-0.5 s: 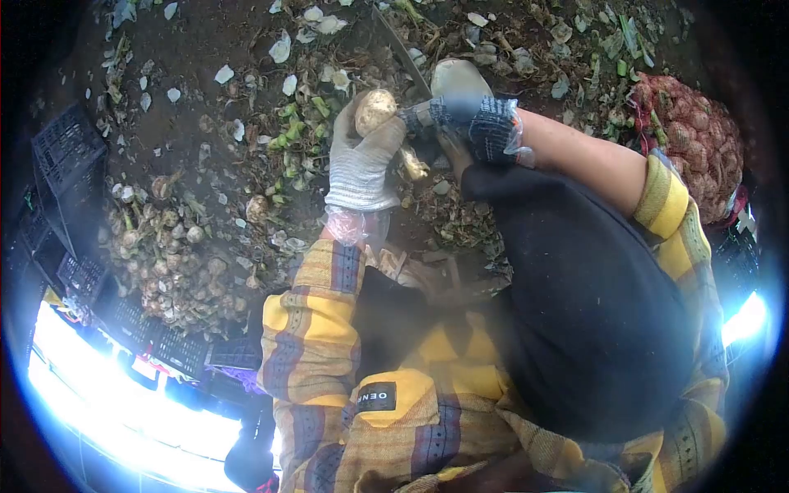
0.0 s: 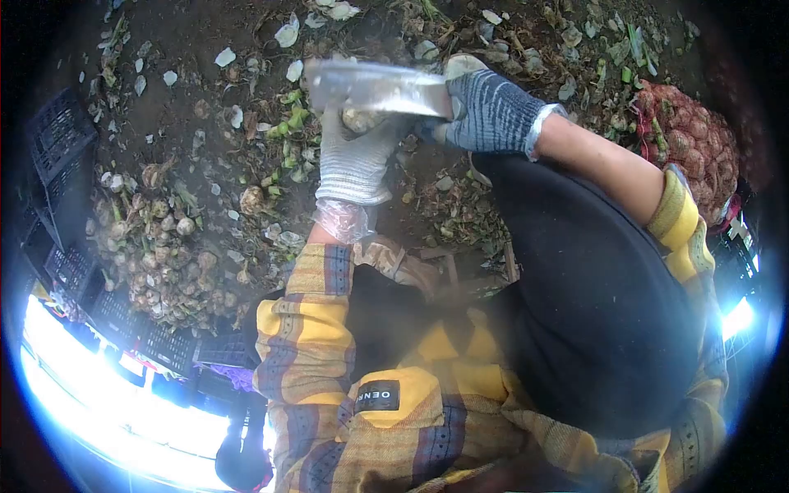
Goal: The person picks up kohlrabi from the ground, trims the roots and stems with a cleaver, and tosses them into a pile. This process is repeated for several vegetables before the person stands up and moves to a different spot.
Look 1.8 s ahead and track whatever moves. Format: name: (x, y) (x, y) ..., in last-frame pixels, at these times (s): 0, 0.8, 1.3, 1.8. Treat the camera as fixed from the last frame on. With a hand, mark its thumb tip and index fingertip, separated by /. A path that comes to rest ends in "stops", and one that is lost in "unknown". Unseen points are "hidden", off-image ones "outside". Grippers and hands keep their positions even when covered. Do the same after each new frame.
pale round vegetable bulb: (360, 116) (371, 117) (289, 95) (271, 71)
cleaver with wooden handle: (397, 92) (396, 142) (411, 61) (401, 78)
left hand: (407, 123)/(373, 89) (400, 130)/(370, 97) (326, 80)/(296, 73) (301, 53)/(297, 56)
right hand: (433, 131)/(451, 108) (448, 149)/(458, 126) (412, 111)/(433, 145) (417, 138)/(422, 165)

